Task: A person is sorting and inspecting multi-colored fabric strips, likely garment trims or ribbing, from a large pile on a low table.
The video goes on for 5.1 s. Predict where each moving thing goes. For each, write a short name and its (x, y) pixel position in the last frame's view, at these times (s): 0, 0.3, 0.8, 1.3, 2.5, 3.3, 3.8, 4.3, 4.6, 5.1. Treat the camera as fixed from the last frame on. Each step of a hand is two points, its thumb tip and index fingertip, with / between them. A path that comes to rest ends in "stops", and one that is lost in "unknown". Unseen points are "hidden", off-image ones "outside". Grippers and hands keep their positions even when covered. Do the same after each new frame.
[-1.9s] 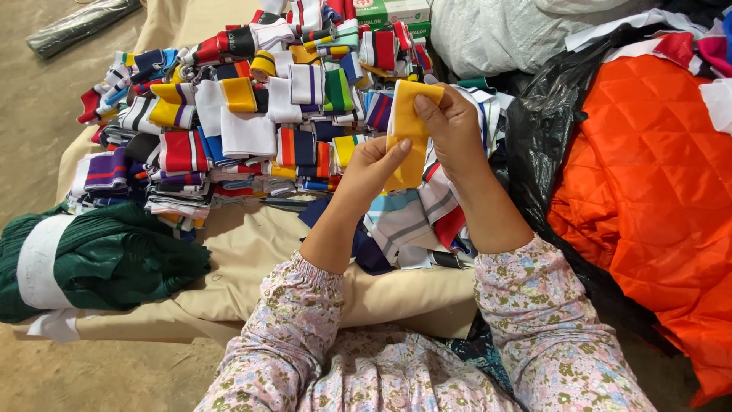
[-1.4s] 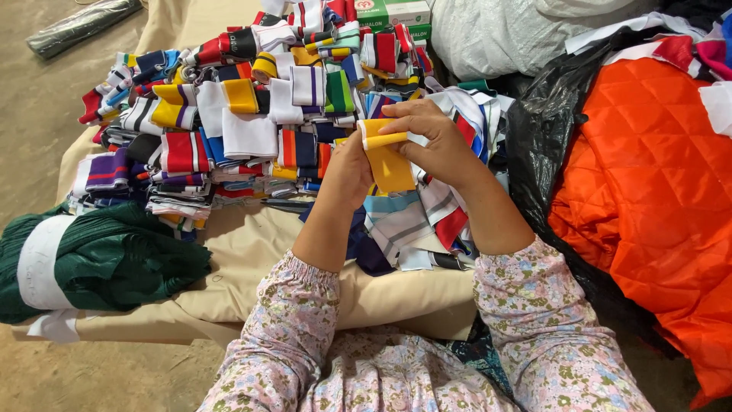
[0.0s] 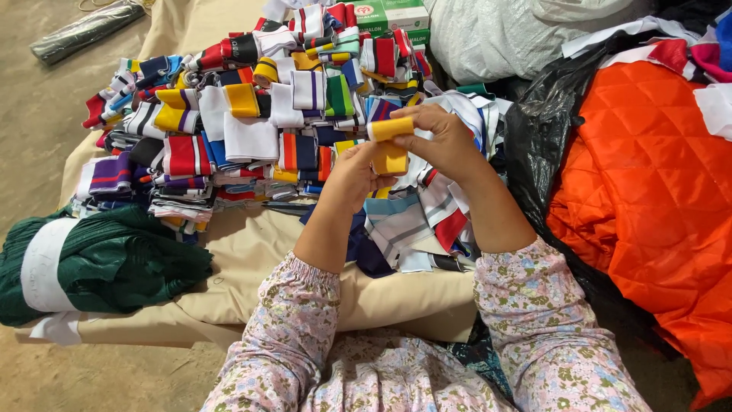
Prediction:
plain yellow fabric strip: (390, 143) (381, 143) (399, 140) (341, 122) (343, 150) (344, 148) (336, 147) (326, 146) (334, 154) (334, 154)
black and white striped fabric strip: hidden hidden hidden hidden (430, 119) (430, 119) (430, 119) (422, 139) (411, 141) (409, 137)
left hand: (383, 135)/(390, 143) (364, 128)/(379, 129) (394, 142)/(394, 129) (337, 122)/(336, 113) (339, 149)/(326, 113) (336, 147)/(330, 116) (356, 150)/(361, 135) (363, 143)/(370, 128) (383, 148)/(388, 132) (399, 156)/(401, 134)
right hand: (393, 139)/(392, 122) (401, 148)/(379, 133) (399, 140)/(395, 130) (401, 129)/(396, 120) (390, 142)/(385, 135) (354, 187)/(347, 157) (402, 153)/(405, 138) (437, 128)/(438, 133) (418, 124)/(418, 123) (406, 118)/(403, 152)

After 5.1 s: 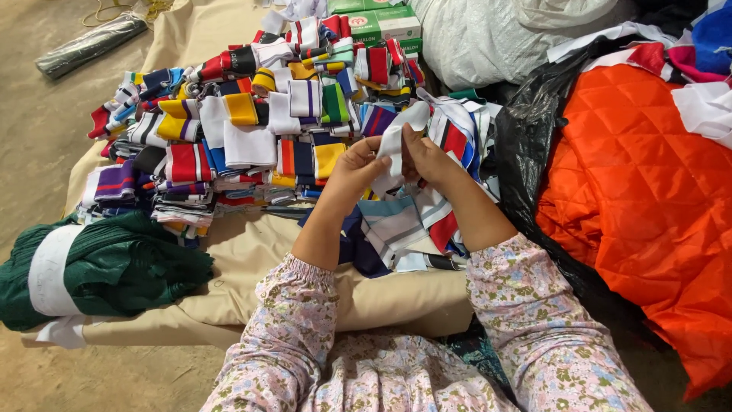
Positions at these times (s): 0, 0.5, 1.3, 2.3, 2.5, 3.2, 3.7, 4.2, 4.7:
black and white striped fabric strip: (397, 144) (389, 201) (388, 190) (404, 171) (400, 162) (431, 154) (430, 176) (396, 206) (393, 188)
left hand: (393, 163)/(394, 142) (380, 183)/(391, 170) (387, 162)/(401, 143) (401, 176)/(405, 174) (365, 145)/(383, 137) (398, 188)/(398, 191) (410, 180)/(397, 130) (374, 158)/(383, 139) (375, 152)/(377, 120)
right hand: (398, 126)/(397, 160) (453, 151)/(417, 174) (401, 129)/(399, 124) (428, 108)/(425, 108) (434, 108)/(431, 111) (463, 89)/(453, 91) (469, 113)/(439, 123) (451, 153)/(421, 165) (387, 143)/(389, 145)

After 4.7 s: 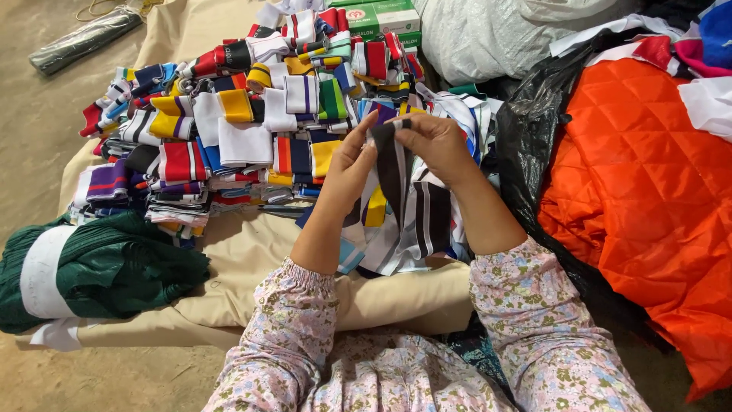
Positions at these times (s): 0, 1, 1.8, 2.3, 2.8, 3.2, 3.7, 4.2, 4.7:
black and white striped fabric strip: (395, 183) (433, 166) (423, 135) (410, 144) (398, 156) (391, 164) (416, 189) (414, 193) (418, 183)
left hand: (376, 144)/(377, 112) (410, 169)/(405, 120) (391, 164)/(397, 165) (359, 140)/(376, 141) (383, 152)/(372, 115) (384, 157)/(375, 116) (398, 209)/(421, 172) (395, 225)/(427, 207) (404, 215)/(417, 189)
right hand: (388, 136)/(389, 137) (456, 90)/(452, 104) (485, 74)/(490, 87) (514, 73)/(507, 71) (424, 105)/(418, 117) (417, 160)/(385, 130) (425, 137)/(438, 111) (414, 139)/(433, 118) (440, 108)/(443, 110)

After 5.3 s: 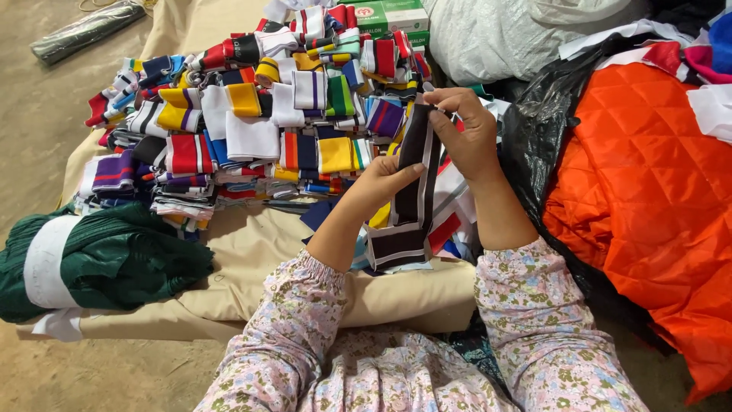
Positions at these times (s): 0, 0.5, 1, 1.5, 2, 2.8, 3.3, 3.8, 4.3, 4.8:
black and white striped fabric strip: (413, 183) (396, 195) (404, 185) (394, 195) (392, 192) (404, 192) (395, 196) (398, 188) (403, 180) (395, 192)
left hand: (424, 169)/(427, 178) (383, 135)/(394, 149) (414, 160)/(415, 173) (375, 133)/(387, 146) (382, 136)/(390, 141) (405, 149)/(410, 163) (373, 139)/(389, 146) (387, 145)/(396, 138) (408, 152)/(417, 162) (386, 141)/(396, 151)
right hand: (429, 111)/(435, 117) (397, 152)/(398, 144) (428, 108)/(429, 104) (393, 162)/(389, 153) (408, 137)/(396, 125) (407, 119)/(406, 122) (401, 148)/(392, 138) (408, 131)/(398, 110) (411, 118)/(407, 110) (396, 155)/(391, 139)

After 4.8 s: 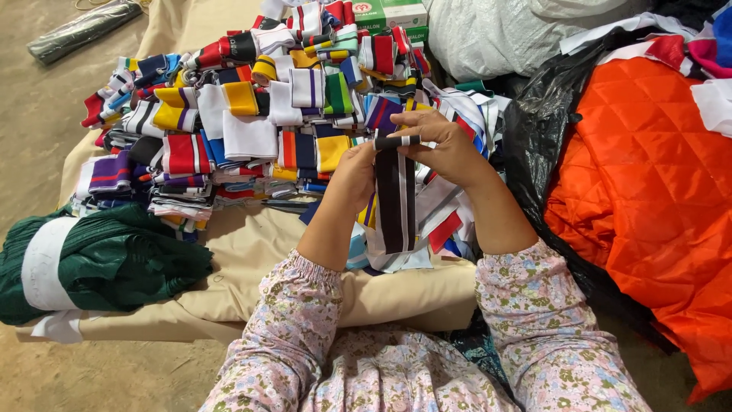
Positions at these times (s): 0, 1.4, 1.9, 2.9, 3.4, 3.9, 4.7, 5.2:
black and white striped fabric strip: (396, 189) (405, 163) (395, 161) (408, 141) (385, 150) (390, 138) (307, 114) (315, 144)
left hand: (387, 137)/(396, 147) (397, 141)/(404, 156) (370, 125)/(389, 131) (403, 148)/(410, 154) (362, 127)/(383, 140) (384, 137)/(392, 128) (301, 115)/(301, 103) (310, 137)/(300, 111)
right hand: (396, 152)/(391, 135) (406, 120)/(406, 117) (407, 145)/(392, 130) (408, 118)/(409, 112) (400, 154)/(390, 141) (413, 124)/(399, 129) (402, 133)/(397, 127) (400, 134)/(395, 131)

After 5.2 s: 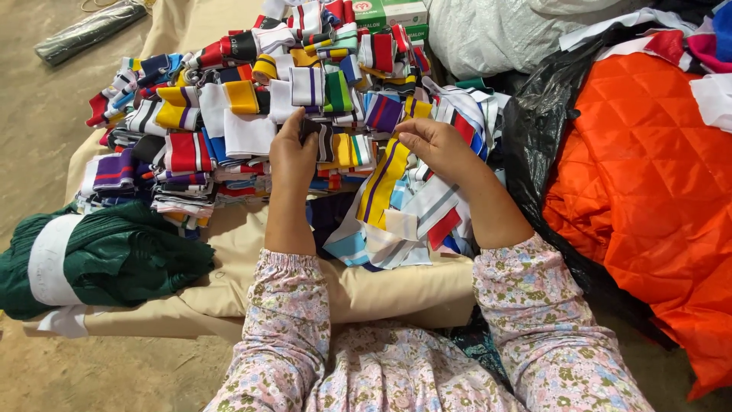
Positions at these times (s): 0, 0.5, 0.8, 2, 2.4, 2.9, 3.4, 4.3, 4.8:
yellow fabric strip with purple stripe: (383, 176) (383, 176) (383, 176) (398, 162) (403, 160) (406, 137) (393, 176) (425, 146) (437, 119)
left hand: (313, 135)/(302, 109) (307, 132)/(296, 105) (320, 135)/(321, 119) (348, 129)/(354, 113) (389, 146)/(408, 148) (399, 151)/(409, 148) (399, 160)/(409, 156) (411, 168)/(422, 170) (387, 148)/(391, 147)
right hand: (401, 131)/(397, 128) (404, 130)/(399, 129) (417, 124)/(410, 123) (422, 122)/(422, 127) (433, 113)/(425, 118) (465, 85)/(465, 79) (398, 138)/(391, 134) (473, 84)/(460, 81) (508, 72)/(497, 72)

